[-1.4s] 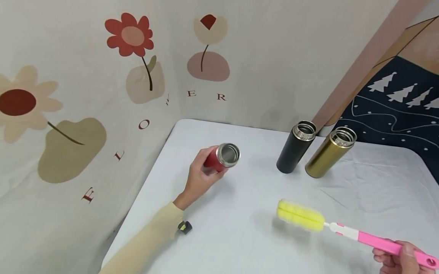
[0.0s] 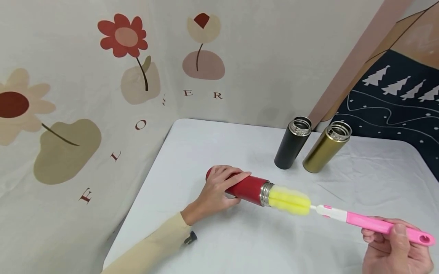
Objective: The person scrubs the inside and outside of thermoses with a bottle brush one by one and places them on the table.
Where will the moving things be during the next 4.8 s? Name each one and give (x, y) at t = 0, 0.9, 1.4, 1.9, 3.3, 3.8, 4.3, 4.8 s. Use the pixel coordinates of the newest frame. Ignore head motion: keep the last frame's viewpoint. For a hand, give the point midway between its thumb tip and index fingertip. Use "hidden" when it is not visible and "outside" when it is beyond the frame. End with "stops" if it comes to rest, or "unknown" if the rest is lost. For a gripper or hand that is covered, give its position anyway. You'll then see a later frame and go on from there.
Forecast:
red thermos: (241, 186) (245, 193) (246, 196) (256, 205) (242, 196) (241, 196) (235, 190) (240, 194)
yellow sponge bottle brush with pink handle: (337, 214) (321, 214) (314, 213) (291, 214) (317, 216) (333, 221) (363, 221) (340, 218)
left hand: (240, 186) (245, 194) (246, 196) (252, 203) (242, 196) (240, 195) (231, 189) (239, 194)

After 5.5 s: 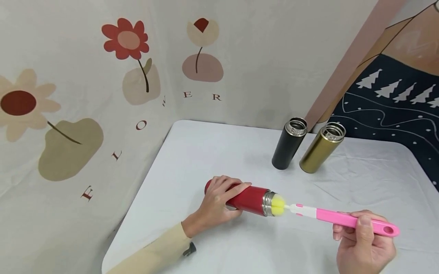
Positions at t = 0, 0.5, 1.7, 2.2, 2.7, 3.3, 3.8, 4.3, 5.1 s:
red thermos: (242, 196) (254, 207) (241, 194) (238, 192) (233, 189) (237, 194) (239, 197) (244, 200) (243, 199)
yellow sponge bottle brush with pink handle: (309, 212) (286, 212) (323, 218) (340, 220) (354, 220) (333, 217) (313, 216) (295, 213) (296, 212)
left hand: (241, 196) (250, 203) (239, 194) (236, 192) (229, 189) (237, 194) (240, 197) (244, 201) (241, 199)
right hand: (355, 217) (312, 214) (373, 226) (401, 231) (410, 232) (388, 226) (362, 222) (333, 220) (336, 216)

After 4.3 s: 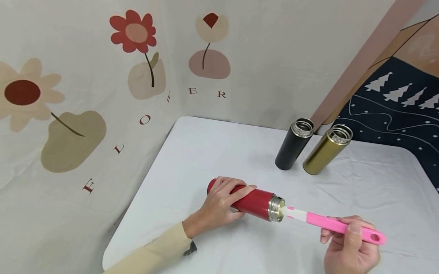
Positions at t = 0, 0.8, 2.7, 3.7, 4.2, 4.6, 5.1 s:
red thermos: (248, 199) (246, 199) (232, 176) (227, 166) (220, 158) (223, 161) (229, 172)
yellow sponge bottle brush with pink handle: (299, 215) (300, 214) hidden (283, 209) (263, 217) (258, 207) (255, 188)
left hand: (248, 200) (245, 198) (226, 178) (222, 156) (213, 142) (215, 146) (222, 150)

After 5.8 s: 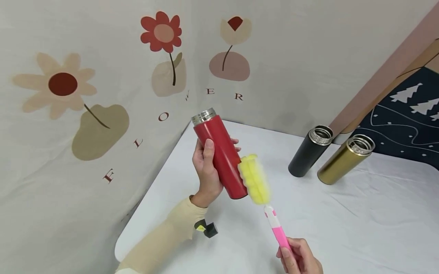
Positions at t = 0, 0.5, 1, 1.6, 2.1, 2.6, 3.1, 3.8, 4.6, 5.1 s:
red thermos: (222, 155) (236, 169) (241, 173) (224, 160) (231, 164) (246, 178) (242, 173) (223, 159) (244, 174) (244, 171)
yellow sponge bottle brush with pink handle: (273, 220) (269, 204) (270, 190) (275, 212) (276, 212) (274, 194) (271, 192) (274, 216) (275, 193) (273, 188)
left hand: (211, 137) (228, 148) (234, 152) (214, 138) (219, 141) (240, 153) (231, 150) (212, 138) (238, 153) (237, 152)
right hand: (276, 246) (269, 231) (269, 218) (280, 238) (280, 238) (274, 222) (270, 220) (280, 243) (276, 222) (271, 217)

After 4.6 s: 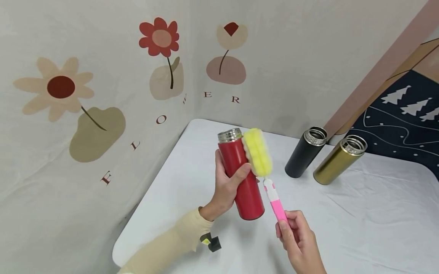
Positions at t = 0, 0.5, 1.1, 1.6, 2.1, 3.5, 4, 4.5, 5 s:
red thermos: (241, 175) (242, 172) (229, 162) (223, 158) (236, 169) (223, 161) (221, 161) (234, 173) (238, 174)
yellow sponge bottle brush with pink handle: (272, 193) (270, 188) (270, 207) (274, 212) (271, 201) (268, 211) (269, 212) (266, 197) (264, 188)
left hand: (235, 154) (234, 153) (220, 139) (209, 134) (226, 146) (212, 141) (211, 141) (225, 150) (233, 155)
right hand: (273, 222) (269, 216) (274, 233) (279, 238) (273, 227) (273, 237) (275, 239) (269, 225) (264, 216)

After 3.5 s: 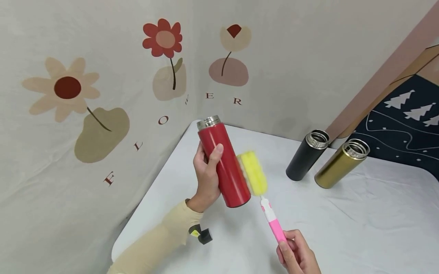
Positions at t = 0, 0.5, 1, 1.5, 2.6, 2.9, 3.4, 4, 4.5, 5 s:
red thermos: (224, 163) (222, 163) (235, 174) (239, 175) (215, 153) (224, 160) (241, 171) (233, 171) (217, 156) (223, 160)
yellow sponge bottle brush with pink handle: (269, 213) (270, 215) (267, 200) (265, 190) (266, 216) (266, 211) (271, 199) (263, 197) (264, 218) (265, 213)
left hand: (214, 143) (212, 142) (227, 152) (234, 157) (205, 136) (213, 139) (235, 154) (229, 151) (209, 138) (213, 139)
right hand: (273, 240) (275, 242) (269, 227) (264, 219) (271, 242) (268, 237) (271, 226) (262, 225) (268, 244) (268, 240)

